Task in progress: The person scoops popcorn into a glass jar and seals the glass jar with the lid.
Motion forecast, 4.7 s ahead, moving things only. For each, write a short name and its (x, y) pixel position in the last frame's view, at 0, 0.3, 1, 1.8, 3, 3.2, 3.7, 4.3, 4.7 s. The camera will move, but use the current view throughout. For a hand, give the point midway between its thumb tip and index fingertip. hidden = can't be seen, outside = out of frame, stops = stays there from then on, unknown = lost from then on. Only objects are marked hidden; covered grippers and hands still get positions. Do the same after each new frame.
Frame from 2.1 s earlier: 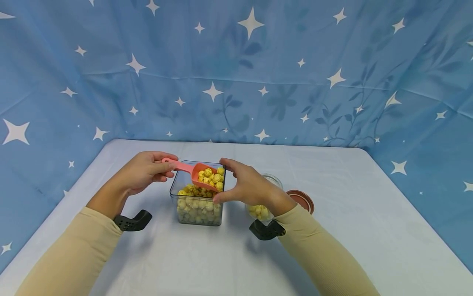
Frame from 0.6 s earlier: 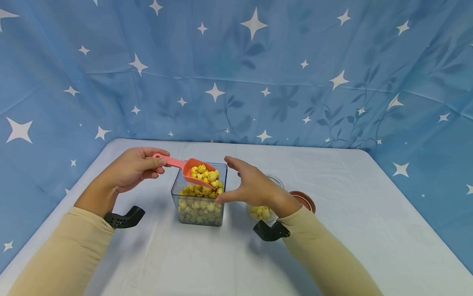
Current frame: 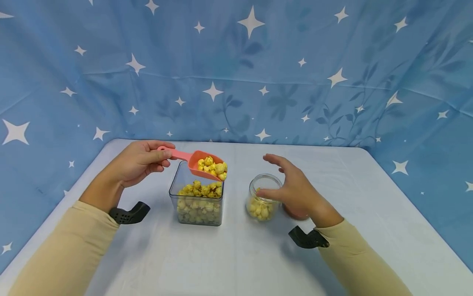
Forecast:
pink plastic scoop: (198, 162) (215, 163) (239, 170) (244, 170) (198, 162) (189, 164) (180, 170) (178, 174) (183, 181)
left hand: (174, 150) (191, 151) (221, 155) (229, 154) (174, 146) (167, 148) (159, 151) (172, 155) (187, 161)
right hand: (263, 174) (269, 186) (270, 188) (270, 189) (244, 176) (229, 179) (217, 179) (217, 180) unknown

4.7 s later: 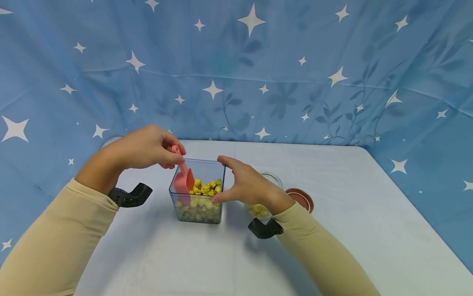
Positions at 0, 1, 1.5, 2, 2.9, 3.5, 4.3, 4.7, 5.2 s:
pink plastic scoop: (183, 179) (196, 190) (198, 188) (198, 184) (193, 179) (192, 179) (189, 174) stops
left hand: (188, 159) (198, 181) (190, 174) (187, 172) (174, 169) (172, 170) (169, 165) stops

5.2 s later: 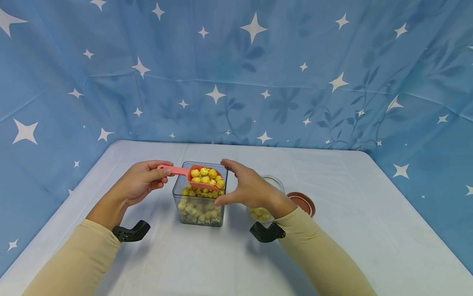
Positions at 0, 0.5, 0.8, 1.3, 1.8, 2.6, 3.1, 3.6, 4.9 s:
pink plastic scoop: (194, 174) (191, 173) (188, 171) (194, 167) (216, 162) (245, 167) (251, 173) (250, 171) (195, 165)
left hand: (175, 168) (170, 166) (167, 165) (171, 160) (193, 154) (224, 155) (237, 157) (236, 155) (171, 151)

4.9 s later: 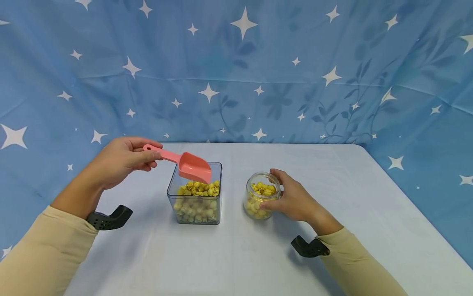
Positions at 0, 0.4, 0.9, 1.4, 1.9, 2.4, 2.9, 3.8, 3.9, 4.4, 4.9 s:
pink plastic scoop: (187, 164) (184, 178) (187, 188) (193, 191) stops
round brown jar lid: (296, 200) (296, 200) (296, 200) (296, 200) (296, 200) (296, 200) (294, 204) (288, 185) (284, 185) (264, 184) (260, 183)
left hand: (164, 151) (166, 163) (174, 174) (166, 166) (212, 171) (261, 184) (264, 186) (263, 189) stops
right hand: (268, 187) (268, 187) (269, 188) (270, 188) (290, 191) (300, 204) (299, 202) (290, 182) (286, 180) (264, 179) (260, 180)

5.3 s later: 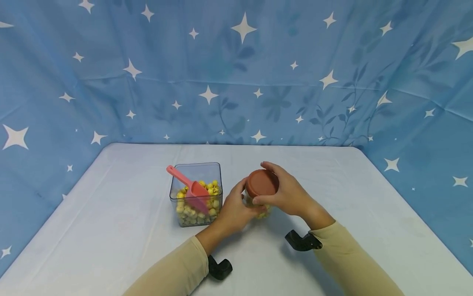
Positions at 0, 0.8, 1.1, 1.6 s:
left hand: (263, 191) (268, 183) stops
right hand: (262, 181) (265, 194) stops

